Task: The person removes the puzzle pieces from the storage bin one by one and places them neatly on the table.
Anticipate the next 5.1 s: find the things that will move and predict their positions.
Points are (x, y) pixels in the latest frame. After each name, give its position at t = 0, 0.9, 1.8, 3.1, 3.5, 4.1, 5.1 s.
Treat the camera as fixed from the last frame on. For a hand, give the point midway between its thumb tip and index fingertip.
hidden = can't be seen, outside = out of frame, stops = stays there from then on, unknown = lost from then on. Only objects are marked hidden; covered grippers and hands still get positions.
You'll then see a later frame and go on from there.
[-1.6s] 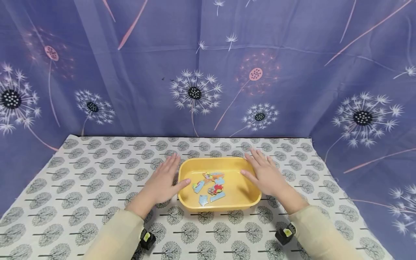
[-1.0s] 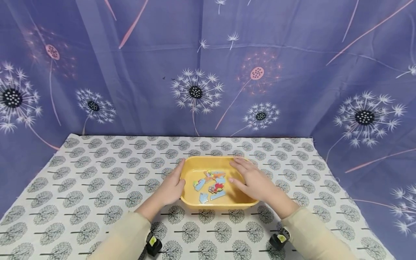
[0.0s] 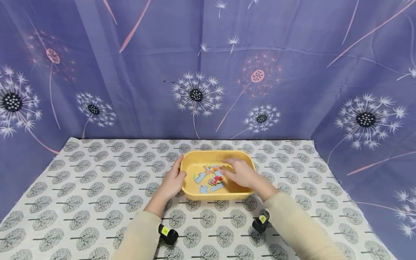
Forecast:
small orange puzzle piece: (217, 168) (214, 167) (214, 166) (226, 161) (235, 159) (249, 159) (271, 162)
right hand: (223, 165) (223, 168) (225, 171) (234, 158) (243, 156) (257, 157) (278, 160)

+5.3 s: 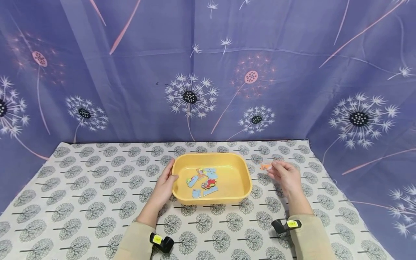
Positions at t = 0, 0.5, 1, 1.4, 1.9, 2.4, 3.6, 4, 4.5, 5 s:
right hand: (274, 162) (277, 165) (276, 166) (276, 167) (277, 166) (280, 166) (273, 163) (269, 160) (260, 160) (246, 160)

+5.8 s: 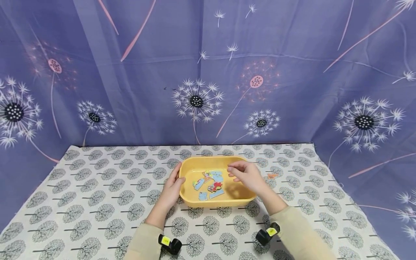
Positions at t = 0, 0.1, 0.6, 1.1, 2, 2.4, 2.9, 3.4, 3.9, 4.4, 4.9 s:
red and yellow puzzle piece: (218, 186) (218, 186) (218, 186) (218, 185) (217, 186) (216, 184) (218, 180) (221, 176) (228, 169) (240, 163) (259, 159)
right hand: (230, 168) (228, 169) (221, 175) (221, 179) (221, 186) (221, 184) (222, 179) (224, 174) (233, 166) (247, 160) (264, 154)

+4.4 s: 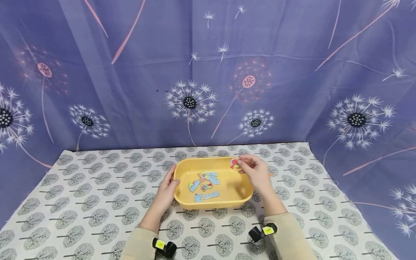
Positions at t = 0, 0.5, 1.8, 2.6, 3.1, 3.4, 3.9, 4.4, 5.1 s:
red and yellow puzzle piece: (235, 163) (253, 159) (280, 166) (281, 170) (279, 173) stops
right hand: (241, 160) (258, 154) (284, 159) (286, 165) (286, 166) (286, 167) (285, 168) (285, 168) (291, 166)

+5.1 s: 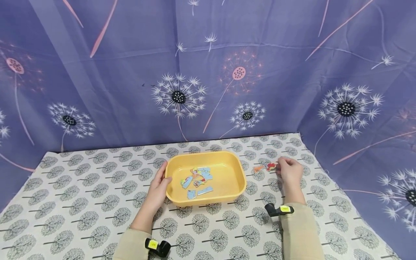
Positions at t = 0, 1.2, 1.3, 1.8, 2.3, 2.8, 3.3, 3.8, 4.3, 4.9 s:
right hand: (283, 158) (265, 152) (262, 152) (248, 150) (235, 158) (221, 165) (209, 169) (208, 173) stops

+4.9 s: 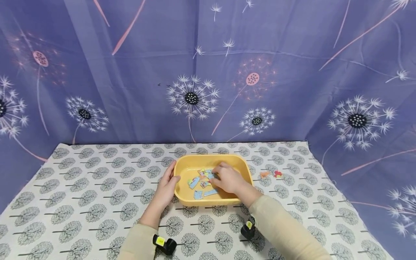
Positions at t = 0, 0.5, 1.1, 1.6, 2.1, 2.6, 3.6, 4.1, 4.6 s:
light blue puzzle piece with yellow picture: (207, 173) (206, 174) (207, 174) (210, 172) (217, 163) (235, 160) (253, 156) (256, 149) (256, 148)
right hand: (213, 177) (213, 177) (214, 174) (219, 172) (225, 166) (240, 158) (257, 153) (261, 146) (260, 145)

